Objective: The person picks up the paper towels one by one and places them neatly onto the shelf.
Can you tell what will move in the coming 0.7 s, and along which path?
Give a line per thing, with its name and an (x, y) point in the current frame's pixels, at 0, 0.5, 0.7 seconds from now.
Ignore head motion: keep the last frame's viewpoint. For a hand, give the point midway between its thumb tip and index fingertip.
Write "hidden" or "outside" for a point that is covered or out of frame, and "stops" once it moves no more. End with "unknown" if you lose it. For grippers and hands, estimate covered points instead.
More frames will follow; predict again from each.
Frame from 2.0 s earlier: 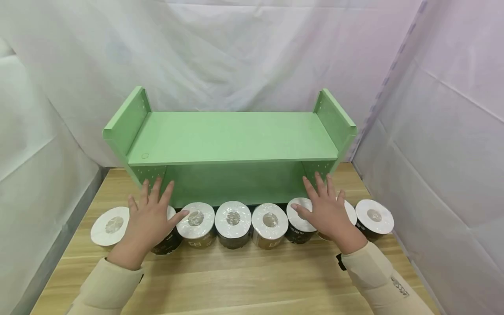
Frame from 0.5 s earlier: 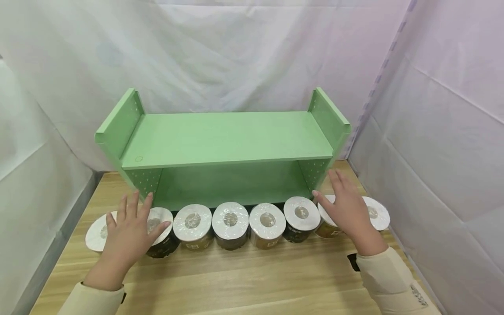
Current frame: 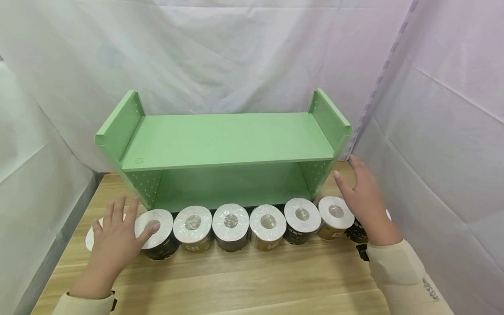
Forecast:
right hand: (346, 163) (353, 148) unknown

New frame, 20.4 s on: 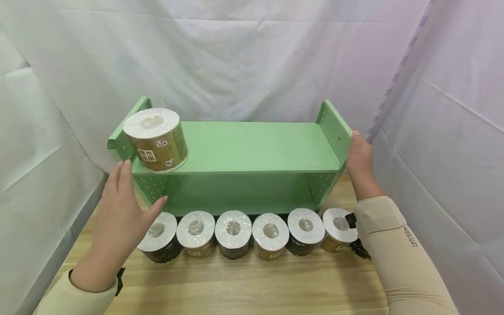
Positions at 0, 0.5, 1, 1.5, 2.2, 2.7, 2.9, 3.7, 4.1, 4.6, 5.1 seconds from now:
left hand: (142, 181) (140, 199) (136, 210) (133, 220) (133, 236) (139, 244) (144, 244) (149, 243) (152, 243) stops

